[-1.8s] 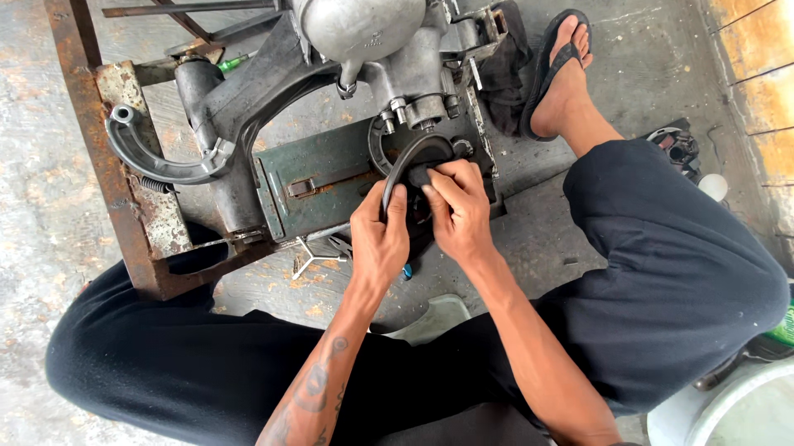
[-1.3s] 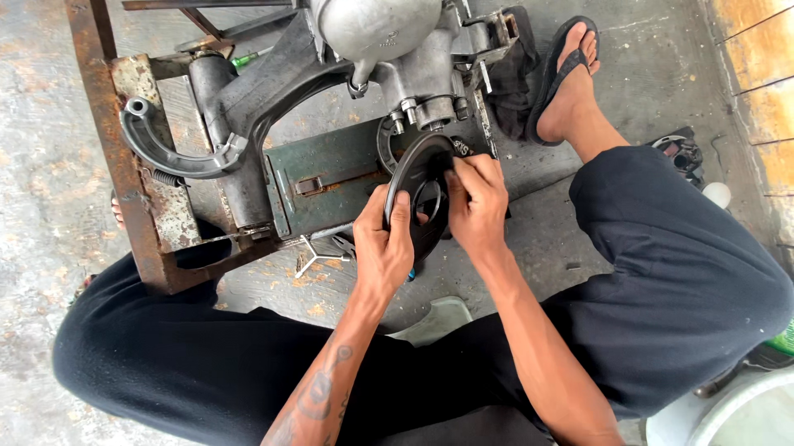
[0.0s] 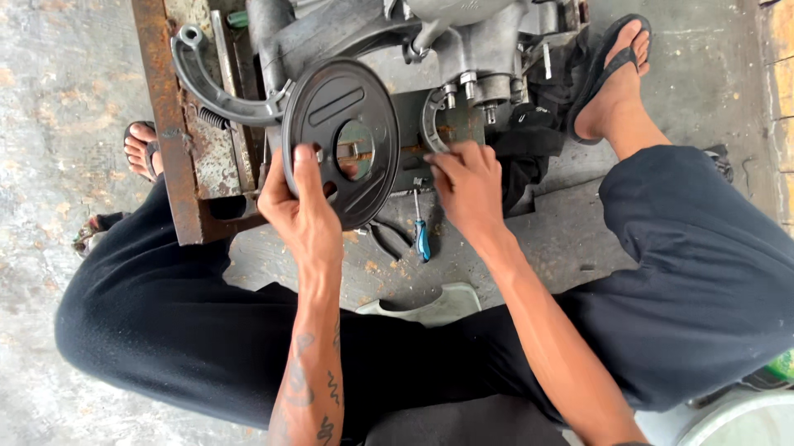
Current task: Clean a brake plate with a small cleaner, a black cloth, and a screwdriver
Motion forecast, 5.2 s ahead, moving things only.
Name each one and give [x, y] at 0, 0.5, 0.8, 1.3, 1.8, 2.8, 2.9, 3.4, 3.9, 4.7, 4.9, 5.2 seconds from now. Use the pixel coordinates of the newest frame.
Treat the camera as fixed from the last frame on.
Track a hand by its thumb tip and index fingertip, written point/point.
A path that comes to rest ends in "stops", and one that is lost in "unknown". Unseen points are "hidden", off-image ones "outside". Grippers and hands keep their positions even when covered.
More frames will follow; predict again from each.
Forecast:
round black brake plate: [344, 144] [328, 149] [328, 129] [297, 116] [334, 127] [426, 163] [441, 165] [448, 171] [446, 162] [433, 132] [417, 135] [398, 139]
black cloth with orange print: [527, 151] [527, 151] [527, 151] [527, 151] [527, 151] [561, 164] [538, 170] [480, 181] [477, 178] [492, 188] [491, 186] [485, 179]
small dark abrasive cleaning piece: [431, 157] [443, 140] [456, 123] [419, 160] [436, 140] hidden hidden hidden hidden hidden hidden hidden
left hand: [298, 153]/[320, 159] [267, 150]/[290, 151] [232, 137]/[260, 122] [232, 131]/[263, 128] [292, 137]/[312, 127] [371, 150]/[391, 125] [402, 152]/[423, 119] [434, 165]/[449, 129] [420, 157]/[444, 120] [377, 143]/[394, 102] [362, 142]/[376, 100] [336, 141]/[345, 107]
right hand: [436, 167]/[431, 162] [416, 161]/[421, 157] [460, 114]/[467, 116] [416, 162]/[420, 157] [435, 140]/[436, 134] [623, 167]/[617, 154] [547, 169]/[557, 145] [464, 157]/[464, 129] [455, 158]/[451, 131] [423, 214]/[407, 197] [436, 220]/[414, 209] [451, 198]/[435, 192]

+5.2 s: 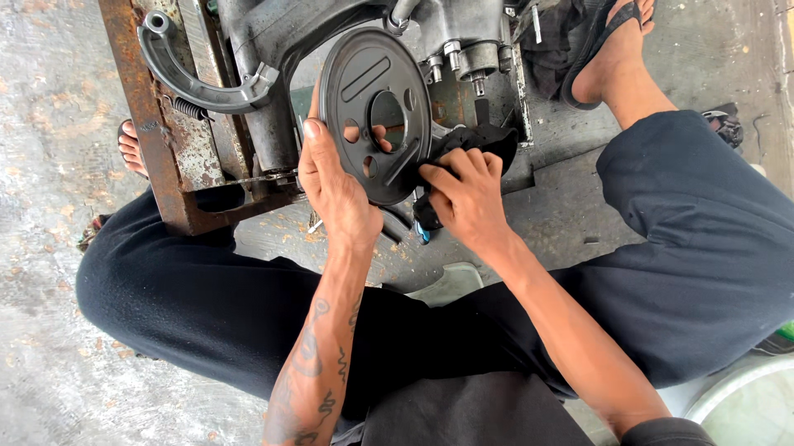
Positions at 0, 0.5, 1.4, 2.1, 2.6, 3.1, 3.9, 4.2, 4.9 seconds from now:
round black brake plate: [376, 118] [407, 143] [423, 149] [396, 134] [457, 158] [457, 174] [372, 135] [323, 123] [299, 131]
black cloth with orange print: [474, 155] [463, 156] [465, 156] [480, 155] [483, 211] [465, 183] [552, 154] [523, 137] [499, 138]
left hand: [310, 123]/[320, 88] [342, 137]/[360, 103] [369, 137]/[389, 110] [337, 136]/[354, 127] [476, 210]/[483, 177] [331, 122]/[397, 107] [295, 135]/[355, 101] [238, 142]/[295, 94] [218, 140]/[273, 102]
right hand: [439, 177]/[422, 172] [469, 120]/[457, 108] [449, 139]/[445, 126] [418, 169]/[428, 160] [541, 114]/[477, 139] [534, 144]/[522, 146] [633, 97]/[631, 87] [550, 97]/[557, 87] [390, 143]/[395, 145]

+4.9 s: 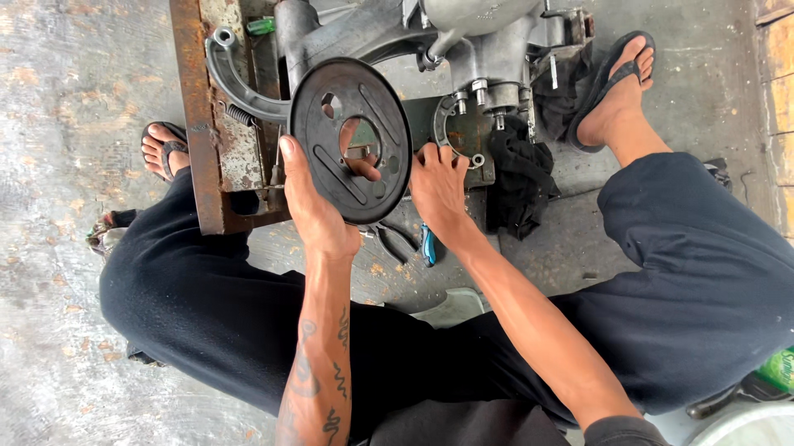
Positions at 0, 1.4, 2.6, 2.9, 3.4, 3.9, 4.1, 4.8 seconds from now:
round black brake plate: [350, 141] [395, 156] [407, 140] [395, 114] [408, 125] [399, 155] [395, 167] [401, 172]
small dark abrasive cleaning piece: hidden [416, 89] [391, 101] [398, 104] [415, 85] [405, 92] [389, 111] [393, 103]
left hand: [282, 141]/[327, 114] [362, 141]/[355, 99] [372, 126]/[391, 94] [391, 126]/[382, 78] [424, 143]/[404, 92] [378, 127]/[378, 95] [368, 136]/[377, 106] [359, 157]/[382, 143]
right hand: [413, 164]/[417, 166] [425, 96]/[419, 87] [392, 113]/[382, 102] [401, 115]/[393, 100] [418, 96]/[412, 88] [409, 99]/[404, 87] [398, 122]/[385, 110] [402, 115]/[387, 105]

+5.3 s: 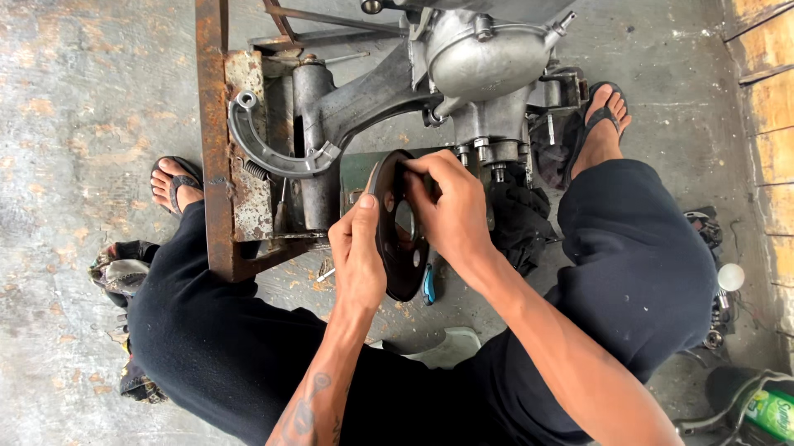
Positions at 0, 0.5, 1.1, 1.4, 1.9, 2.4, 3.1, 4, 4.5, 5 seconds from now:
round black brake plate: [401, 224] [397, 221] [396, 215] [396, 215] [398, 215] [401, 220] [404, 229] [412, 228] [408, 236] [415, 241]
small dark abrasive cleaning piece: [404, 166] [391, 180] [397, 169] [400, 167] [398, 170] [394, 177] [388, 183] [416, 160] [395, 175] [401, 178]
left hand: [367, 206]/[388, 183] [373, 184]/[390, 153] [355, 191]/[372, 154] [348, 193]/[372, 158] [344, 199]/[366, 159] [366, 209]/[380, 179] [369, 209]/[384, 182] [373, 194]/[394, 162] [382, 203]/[409, 195] [379, 199]/[409, 224]
right hand: [409, 173]/[406, 163] [397, 187]/[390, 179] [405, 179]/[407, 171] [410, 172]/[406, 164] [409, 171]/[404, 164] [403, 178]/[392, 172] [395, 184]/[385, 179] [424, 156]/[419, 153] [406, 168]/[401, 167] [409, 168]/[406, 167]

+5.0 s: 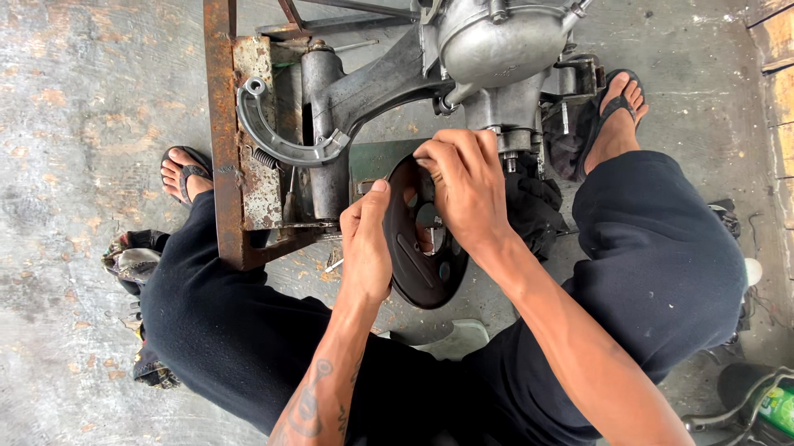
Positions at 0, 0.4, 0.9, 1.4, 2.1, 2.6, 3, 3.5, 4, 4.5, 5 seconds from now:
round black brake plate: [426, 229] [411, 222] [409, 192] [381, 175] [359, 178] [364, 185] [347, 155] [376, 165] [417, 171] [442, 173] [378, 173]
small dark abrasive cleaning piece: [418, 159] [450, 143] [485, 124] [477, 134] [436, 205] [425, 212] stops
screwdriver with blue and black handle: [437, 278] [437, 278] [437, 278] [437, 278] [437, 278] [431, 278] [428, 312] [415, 238] [480, 191] [485, 190] [399, 199]
reversible steel screwdriver shaft: hidden hidden hidden [430, 238] [430, 238] [429, 241] [456, 253] [505, 118] [516, 119] [527, 113] [499, 148]
left hand: [390, 186]/[420, 212] [371, 180]/[391, 191] [337, 184]/[365, 139] [316, 170]/[341, 167] [305, 166]/[332, 182] [304, 178]/[327, 198] [307, 174]/[308, 161] [386, 179]/[374, 141] [438, 203]/[421, 148] [451, 195]/[451, 146] [390, 201]/[382, 152]
right hand: [420, 154]/[418, 153] [450, 166]/[441, 161] [490, 127]/[482, 123] [487, 133]/[488, 129] [445, 206]/[453, 224] [424, 269]/[438, 258] [432, 293]/[437, 283] [464, 170]/[462, 144] [489, 145]/[473, 147] [522, 116]/[498, 126] [526, 141]/[503, 135]

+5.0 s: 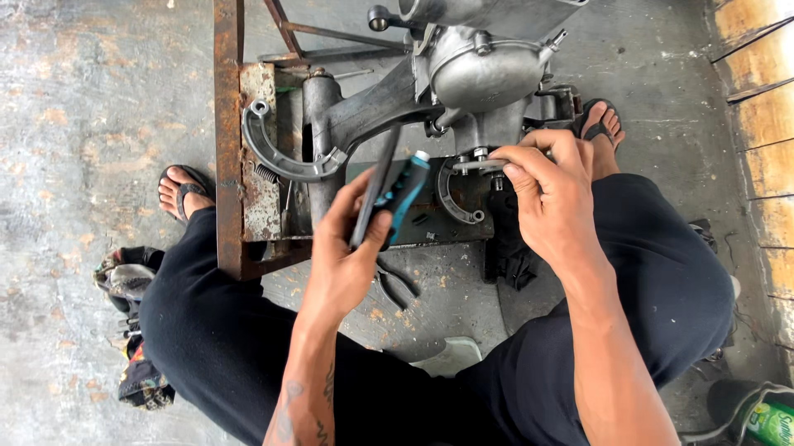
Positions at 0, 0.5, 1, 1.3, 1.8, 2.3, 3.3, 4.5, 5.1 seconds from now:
round black brake plate: [376, 186] [409, 205] [412, 211] [410, 217] [411, 229] [416, 212] [397, 191] [412, 206] [421, 192]
screwdriver with blue and black handle: [399, 196] [429, 224] [427, 232] [421, 246] [414, 262] [425, 241] [422, 205] [419, 237] [443, 215]
reversible steel screwdriver shaft: [486, 164] [501, 172] [491, 187] [482, 206] [491, 232] [500, 189] [519, 163] [491, 183] [489, 153]
left hand: [387, 212]/[380, 167] [408, 221]/[417, 193] [406, 227]/[418, 207] [401, 235]/[414, 215] [401, 248]/[408, 245] [409, 243]/[410, 217] [407, 212]/[401, 180] [404, 224]/[401, 223] [430, 214]/[423, 182]
right hand: [511, 157]/[490, 152] [519, 161]/[499, 164] [497, 184]/[478, 186] [490, 199]/[471, 201] [494, 228]/[486, 229] [494, 193]/[521, 147] [552, 138]/[529, 136] [504, 169]/[487, 175] [468, 182]/[447, 186]

